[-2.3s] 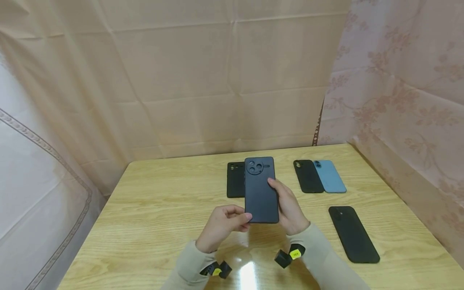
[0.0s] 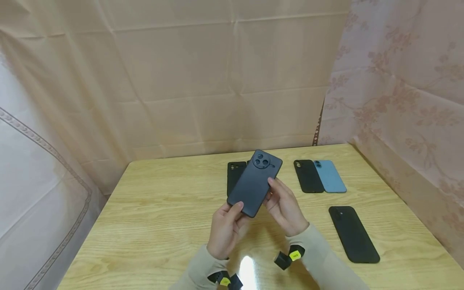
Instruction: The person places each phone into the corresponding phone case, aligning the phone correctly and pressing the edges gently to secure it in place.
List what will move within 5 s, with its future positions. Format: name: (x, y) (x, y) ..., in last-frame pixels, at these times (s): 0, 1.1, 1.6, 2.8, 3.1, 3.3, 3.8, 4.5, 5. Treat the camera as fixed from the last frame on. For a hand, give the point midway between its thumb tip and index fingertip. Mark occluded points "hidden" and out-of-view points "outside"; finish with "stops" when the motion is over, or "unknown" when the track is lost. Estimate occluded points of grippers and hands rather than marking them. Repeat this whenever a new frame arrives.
phone in black case: (254, 183) (250, 193) (248, 188) (252, 183) stops
left hand: (245, 200) (227, 195) (224, 190) (227, 195) stops

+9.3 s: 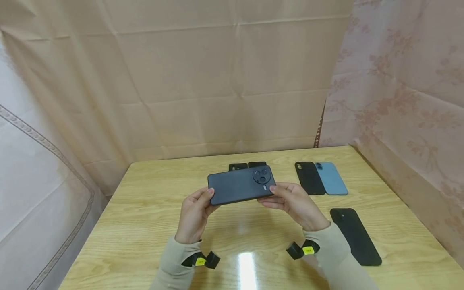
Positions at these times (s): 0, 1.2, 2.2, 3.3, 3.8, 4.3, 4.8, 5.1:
phone in black case: (241, 184) (241, 184) (241, 185) (243, 184) (249, 185) (249, 187) (245, 198) (241, 203)
left hand: (216, 188) (216, 188) (216, 189) (220, 190) (226, 194) (229, 193) (225, 195) (227, 201)
right hand: (266, 186) (266, 186) (265, 186) (262, 181) (260, 183) (261, 184) (257, 190) (253, 195)

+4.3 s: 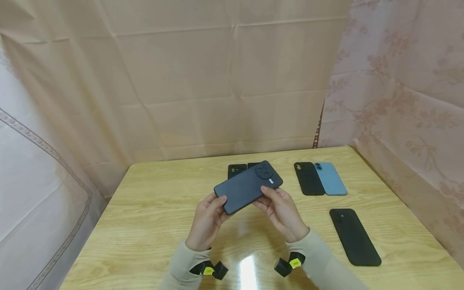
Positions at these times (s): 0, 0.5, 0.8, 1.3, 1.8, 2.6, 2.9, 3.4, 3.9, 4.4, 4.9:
phone in black case: (248, 187) (244, 198) (240, 203) (233, 202) (220, 194) (189, 187) (184, 185) (182, 184) (185, 184) stops
left hand: (228, 193) (224, 195) (226, 201) (222, 204) (209, 200) (179, 195) (173, 192) (173, 190) (176, 189) stops
right hand: (260, 184) (256, 191) (252, 195) (241, 191) (231, 188) (202, 189) (196, 186) (195, 188) (198, 191) stops

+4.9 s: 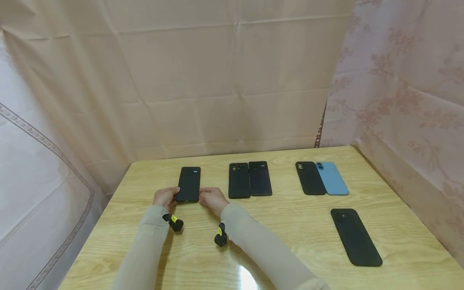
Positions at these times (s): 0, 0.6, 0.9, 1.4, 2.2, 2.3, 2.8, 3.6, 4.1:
left hand: (180, 188) (178, 189) (178, 188) (179, 190) (180, 188) (179, 187) (182, 181) (220, 180) (233, 181)
right hand: (201, 192) (199, 190) (199, 190) (200, 190) (203, 189) (205, 189) (234, 186) (270, 171) (264, 170)

